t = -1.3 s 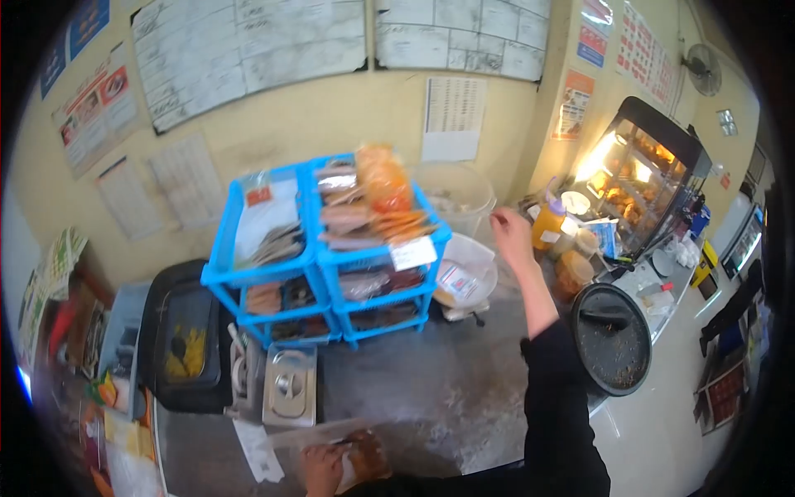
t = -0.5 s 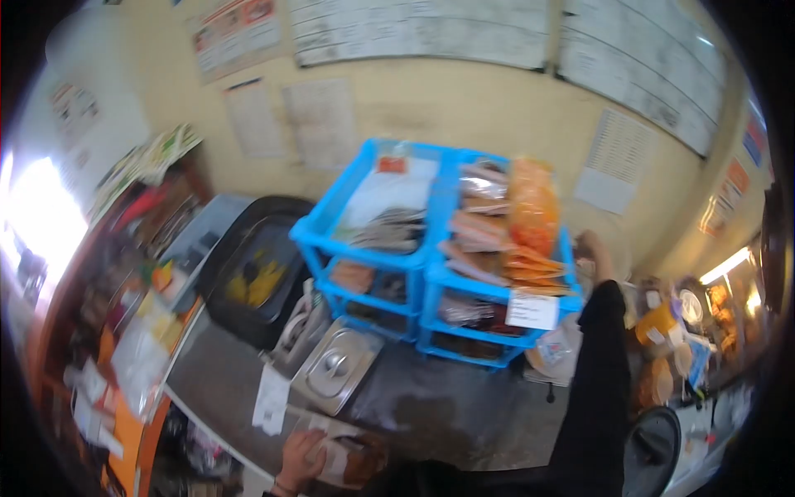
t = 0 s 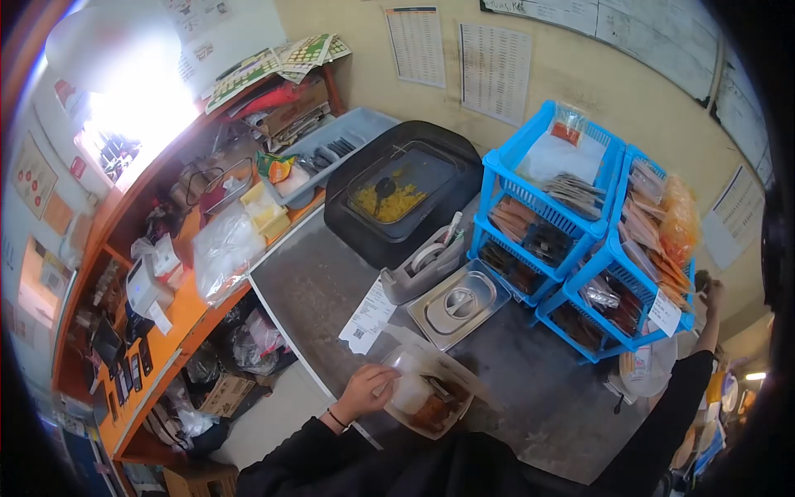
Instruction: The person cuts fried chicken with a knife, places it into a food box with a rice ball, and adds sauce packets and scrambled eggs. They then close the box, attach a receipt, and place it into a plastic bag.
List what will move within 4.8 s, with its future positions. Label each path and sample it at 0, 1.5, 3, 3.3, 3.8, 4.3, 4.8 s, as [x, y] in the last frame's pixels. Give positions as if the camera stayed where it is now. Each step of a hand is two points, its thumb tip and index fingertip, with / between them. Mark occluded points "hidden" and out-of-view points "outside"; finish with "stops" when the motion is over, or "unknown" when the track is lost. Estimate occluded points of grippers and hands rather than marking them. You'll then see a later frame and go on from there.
orange cardboard food box: [426, 393] [407, 414] [286, 231] stops
black mesh food cover: [400, 189] [400, 189] [397, 182] [424, 115] [450, 89] stops
small serving scoop: [384, 189] [384, 189] [384, 189] [381, 191] [384, 194] [368, 190] [352, 195]
left hand: [392, 383]/[398, 375] [418, 387]/[426, 378] [305, 180]/[315, 181] [307, 97]/[317, 92] [350, 203]/[341, 172] [355, 213]/[345, 182] [357, 213]/[347, 182]
right hand: [709, 278]/[707, 283] [600, 363]/[596, 361] [322, 223]/[341, 217] [367, 204]/[374, 199] [373, 200]/[378, 197] [357, 205]/[363, 198] [349, 202]/[353, 203]

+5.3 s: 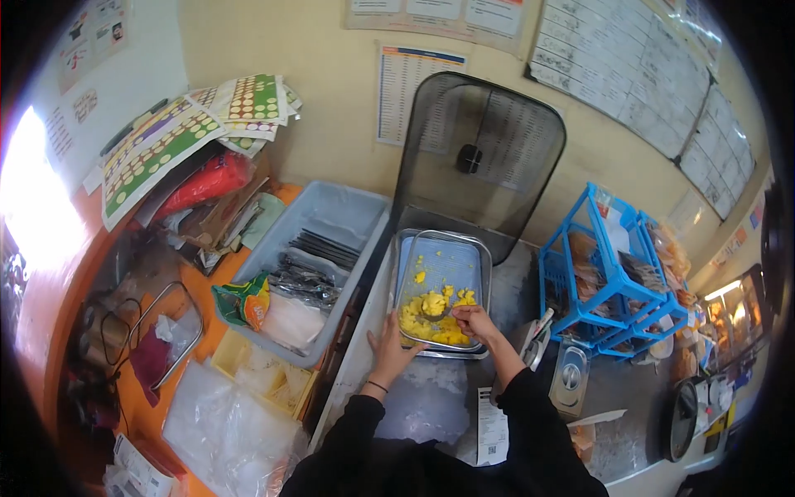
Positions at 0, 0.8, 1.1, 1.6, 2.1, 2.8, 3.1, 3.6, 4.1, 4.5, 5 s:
orange cardboard food box: [584, 435] [584, 435] [584, 435] [584, 435] [584, 435] [584, 435] [584, 435] [584, 435] [584, 435] [584, 435] [618, 468]
black mesh food cover: [476, 162] [476, 162] [476, 162] [476, 162] [476, 162] [478, 159] [487, 172] [440, 311] [433, 305] stops
small serving scoop: [435, 308] [569, 451] [573, 449] [564, 449] [508, 363] [429, 316] stops
portion of scrambled egg: [434, 303] [550, 454] [537, 456] stops
left hand: [426, 347]/[392, 311] [521, 472]/[522, 451] [526, 468]/[523, 446] [511, 461]/[512, 446] [488, 216]/[488, 186] [467, 100]/[482, 73] [460, 129]/[481, 116] [383, 394]/[408, 387] [452, 465]/[465, 451] [463, 475]/[473, 461] [579, 446]/[577, 433]
right hand: [453, 312]/[450, 316] [571, 473]/[571, 464] [575, 474]/[575, 462] [557, 475]/[563, 467] [525, 391]/[524, 397] [436, 373]/[439, 364] [420, 374]/[424, 364] [495, 463]/[504, 449] [484, 454]/[488, 445] [496, 428]/[496, 423] [635, 416]/[626, 422]

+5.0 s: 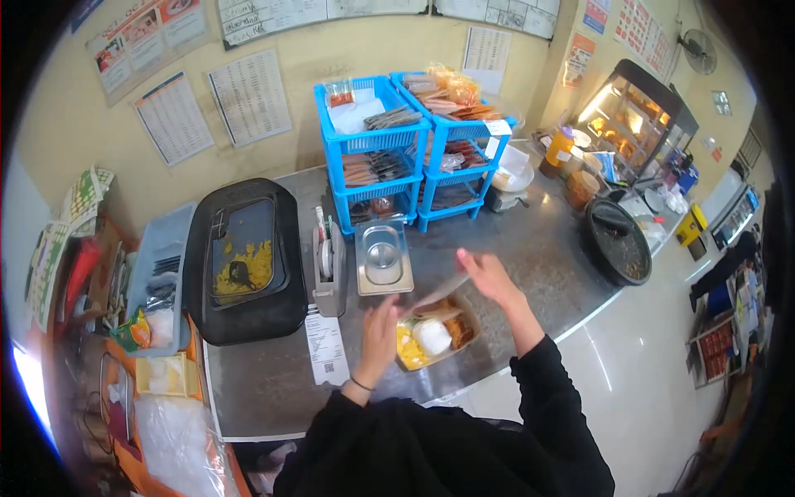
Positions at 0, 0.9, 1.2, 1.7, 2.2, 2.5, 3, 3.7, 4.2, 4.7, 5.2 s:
orange cardboard food box: [435, 329] [430, 330] [430, 334] [432, 330] [433, 325] [414, 328] stops
white printed sticker label: hidden hidden hidden hidden outside outside outside outside [383, 424] [410, 392] [427, 347]
white label backing paper: hidden hidden hidden hidden outside outside outside outside [355, 433] [353, 348] [349, 331]
left hand: [400, 319]/[397, 306] [399, 334]/[399, 331] [407, 340]/[387, 335] [439, 363]/[431, 336] [436, 357]/[425, 337] [285, 472]/[264, 472] outside outside [358, 438]/[354, 428] [353, 359]/[339, 348] [396, 351]/[384, 322]
right hand: [460, 258]/[467, 270] [467, 308]/[459, 300] [463, 323]/[464, 300] [469, 350]/[454, 331] [465, 336]/[455, 327] [411, 417]/[404, 390] outside outside [377, 439]/[368, 430] [427, 390]/[424, 385] [434, 339]/[434, 335]

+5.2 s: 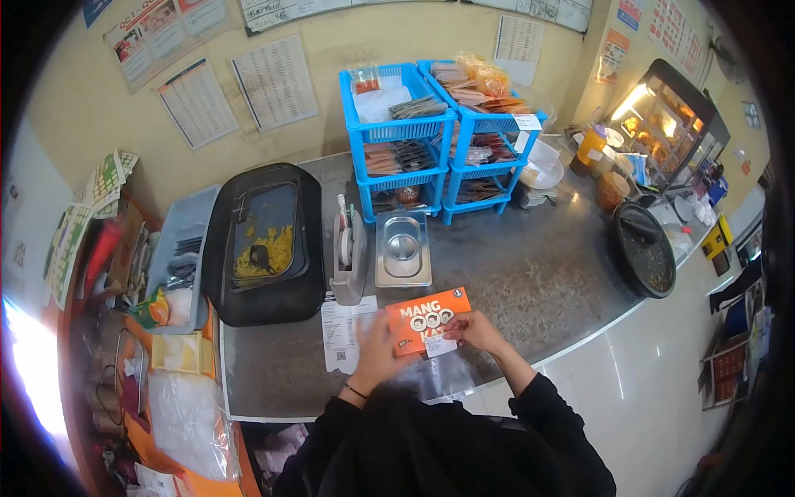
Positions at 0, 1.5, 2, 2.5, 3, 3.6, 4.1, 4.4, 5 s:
clear plastic bag: hidden [174, 431] [175, 425] [155, 376] [248, 340] [250, 328] [224, 386] [221, 388] [253, 357]
left hand: [407, 346]/[397, 316] [163, 446]/[151, 445] [189, 425]/[165, 417] [184, 413]/[167, 406] [202, 363]/[215, 355] [233, 363]/[244, 355] [188, 355]/[179, 368] [187, 366]/[171, 363] [221, 376]/[219, 372]
right hand: [447, 337]/[448, 332] [175, 419]/[172, 417] [175, 416]/[174, 416] [106, 327]/[104, 330] [283, 256]/[282, 265] [234, 373]/[240, 366] [249, 383]/[249, 387] [249, 393]/[249, 397] [280, 365]/[280, 340]

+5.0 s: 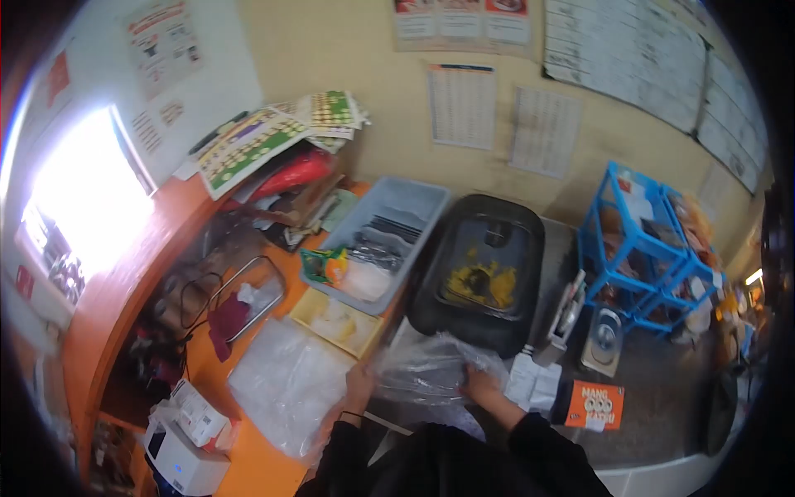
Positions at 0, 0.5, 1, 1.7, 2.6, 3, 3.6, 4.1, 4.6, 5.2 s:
orange cardboard food box: [594, 406] [594, 406] [594, 406] [594, 406] [580, 410] [432, 377] [444, 374] [451, 377] [436, 418] [442, 420]
white printed sticker label: [595, 422] [595, 422] [595, 422] [595, 422] [595, 422] [595, 422] [595, 422] [451, 391] hidden hidden
clear plastic bag: [429, 370] [404, 386] [410, 385] [434, 377] [445, 379] [441, 388] [440, 383] [448, 367] [430, 389] [428, 401]
white paper napkin: hidden [360, 277] [359, 277] [397, 364] hidden hidden hidden hidden hidden hidden
left hand: [382, 371]/[380, 366] [380, 377]/[372, 374] [380, 378]/[376, 377] [384, 372]/[381, 373] [389, 364]/[392, 372] [391, 366]/[397, 368] [394, 387]/[380, 386] [377, 357]/[376, 356] [454, 421]/[438, 372] [449, 419]/[443, 389]
right hand: [455, 389]/[465, 367] [359, 295]/[356, 286] [360, 289]/[359, 285] [420, 384]/[406, 375] [572, 439]/[563, 381] [435, 405]/[397, 363] [470, 380]/[485, 350] [530, 339]/[523, 333] [426, 378]/[438, 362] [449, 402]/[434, 377]

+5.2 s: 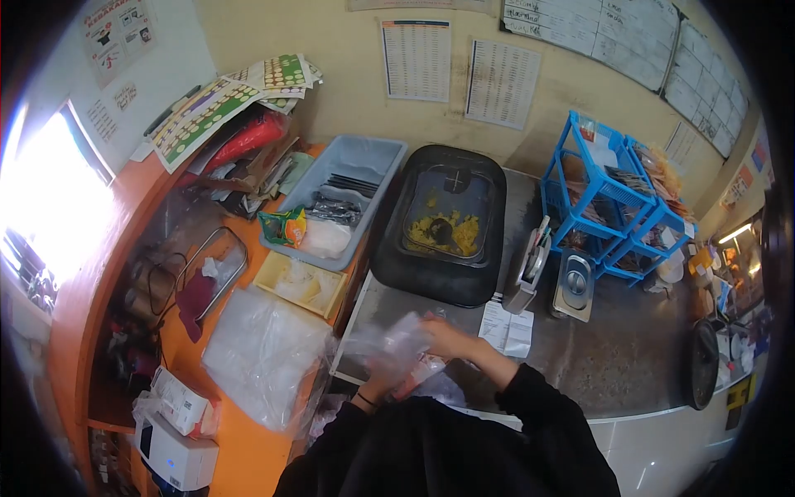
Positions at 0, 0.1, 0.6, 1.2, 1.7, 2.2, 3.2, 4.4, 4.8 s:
orange cardboard food box: [416, 373] [411, 374] [414, 353] [376, 355] [368, 362] [372, 356] [376, 364] [380, 352] [380, 350]
clear plastic bag: [400, 354] [396, 356] [423, 334] [390, 365] [381, 362] [389, 364] [380, 349] [372, 339] [373, 354]
thin white cable tie: hidden hidden hidden hidden hidden [340, 283] [386, 344] [367, 349] hidden
left hand: [423, 372]/[414, 341] [422, 367]/[413, 340] [424, 359]/[420, 337] [385, 359]/[384, 350] [376, 362]/[382, 347] [376, 359]/[379, 342] [371, 351]/[367, 350] [369, 349]/[367, 351] [371, 356]/[367, 348]
right hand: [421, 353]/[402, 328] [416, 353]/[400, 340] [373, 380]/[364, 373] [396, 348]/[393, 352] [312, 296]/[314, 294] [345, 279]/[342, 282] [389, 348]/[390, 343] [379, 356]/[368, 355] [387, 353]/[382, 346]

